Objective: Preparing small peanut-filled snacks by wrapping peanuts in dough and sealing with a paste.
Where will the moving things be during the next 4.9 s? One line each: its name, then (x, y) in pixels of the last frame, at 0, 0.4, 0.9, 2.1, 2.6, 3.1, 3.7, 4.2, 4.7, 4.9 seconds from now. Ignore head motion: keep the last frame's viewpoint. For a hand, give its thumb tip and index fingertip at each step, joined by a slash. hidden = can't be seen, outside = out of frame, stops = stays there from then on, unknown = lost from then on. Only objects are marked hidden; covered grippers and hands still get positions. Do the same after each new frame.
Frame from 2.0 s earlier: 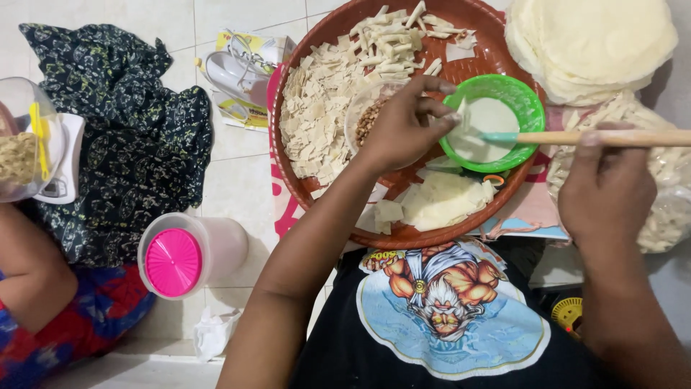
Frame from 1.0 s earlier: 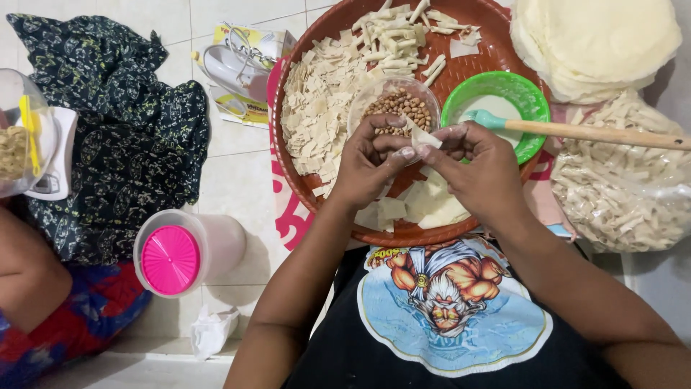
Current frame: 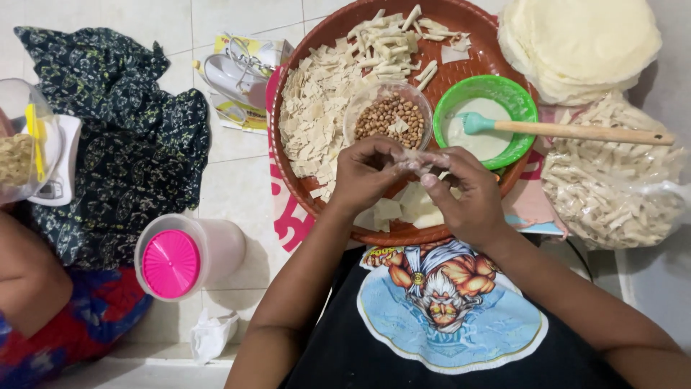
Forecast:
small dough wrapper piece: (416, 161) (414, 156) (411, 152) (415, 166) (417, 145) (390, 46) hidden hidden hidden hidden
left hand: (412, 166)/(400, 159) (408, 163)/(399, 147) (406, 162)/(392, 132) (406, 165)/(383, 145) (417, 157)/(394, 132) (404, 49)/(401, 14) (386, 173)/(394, 160) (393, 216)/(400, 195) (420, 214)/(428, 203) (420, 209)/(425, 196)
right hand: (426, 175)/(422, 155) (422, 176)/(421, 151) (419, 174)/(414, 150) (434, 169)/(431, 146) (440, 166)/(436, 146) (440, 169)/(437, 150) (458, 160)/(452, 148) (483, 155)/(476, 143) (508, 163)/(492, 145) (506, 161)/(492, 144)

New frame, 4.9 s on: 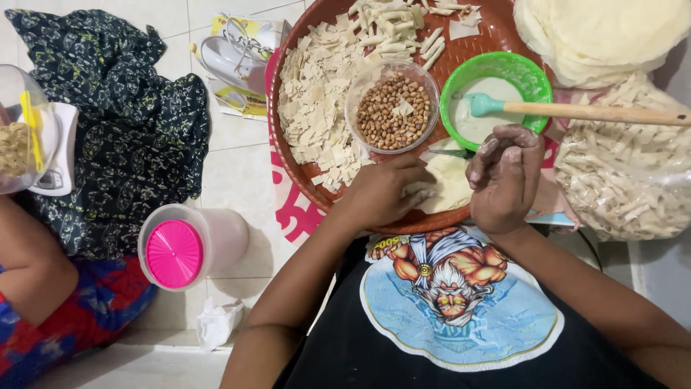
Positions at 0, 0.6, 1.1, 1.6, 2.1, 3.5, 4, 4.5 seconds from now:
small dough wrapper piece: hidden hidden hidden (434, 164) (412, 165) (426, 162) (430, 181) (430, 181)
left hand: (423, 197)/(428, 184) (429, 205)/(435, 194) (428, 201)/(429, 191) (423, 182)/(426, 168) (407, 165)/(411, 156) (402, 165)/(409, 147) (419, 202)/(415, 184) (412, 203)/(411, 187)
right hand: (516, 149)/(501, 130) (484, 146)/(484, 133) (466, 146)/(468, 130) (461, 149)/(454, 139) (424, 162)/(412, 146) (450, 159)/(446, 149) (449, 161)/(433, 160) (449, 158)/(437, 166)

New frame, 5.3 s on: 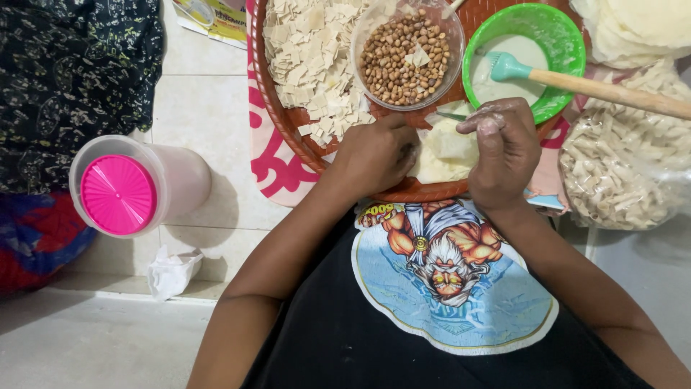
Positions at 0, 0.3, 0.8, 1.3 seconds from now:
small dough wrapper piece: hidden (414, 149) (424, 129) (432, 127)
left hand: (410, 157)/(411, 145) (421, 157)/(425, 147) (400, 124)/(404, 114) (407, 139)/(408, 126)
right hand: (486, 120)/(462, 132) (489, 122)/(466, 121) (444, 129)/(444, 123) (453, 132)/(454, 124)

